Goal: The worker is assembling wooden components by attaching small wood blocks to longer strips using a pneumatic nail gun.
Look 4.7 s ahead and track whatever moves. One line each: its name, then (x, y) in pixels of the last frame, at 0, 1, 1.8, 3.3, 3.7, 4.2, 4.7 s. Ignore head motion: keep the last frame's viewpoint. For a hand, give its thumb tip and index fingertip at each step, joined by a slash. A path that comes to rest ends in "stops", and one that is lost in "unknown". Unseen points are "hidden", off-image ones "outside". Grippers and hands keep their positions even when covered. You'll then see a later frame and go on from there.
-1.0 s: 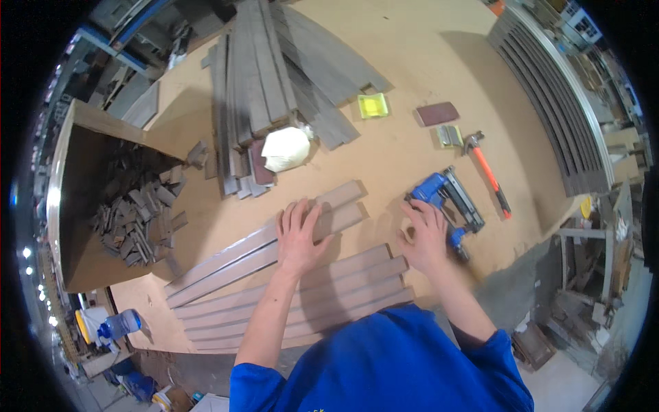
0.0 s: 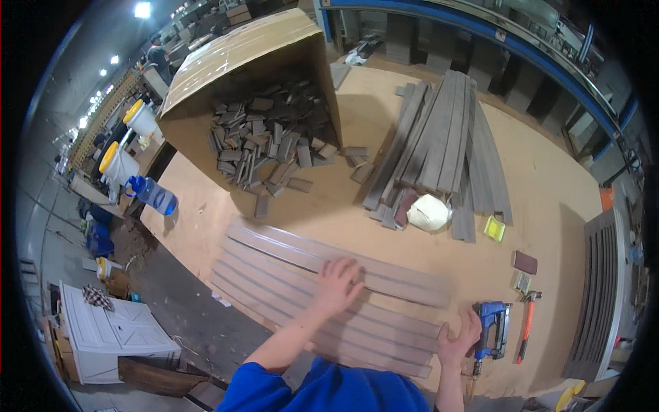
long grey wood strip: (340, 261) (344, 291) (335, 286) stops
long grey wood strip: (335, 275) (337, 302) (328, 295) stops
small grey wood block: hidden hidden hidden (411, 257) (411, 256) (432, 275) (448, 276)
small grey wood block: hidden hidden hidden (406, 242) (410, 247) (430, 252) (430, 252)
left hand: (363, 288)/(362, 266) (296, 251)/(291, 229) (306, 197)/(300, 183) (396, 253)/(400, 238) (391, 242)/(390, 241) (398, 256)/(409, 241) (405, 257)/(406, 247)
right hand: (446, 328)/(461, 312) (391, 302)/(400, 288) (305, 169)/(319, 147) (443, 283)/(444, 274) (409, 264)/(416, 255) (448, 281)/(454, 270) (440, 286)/(453, 273)

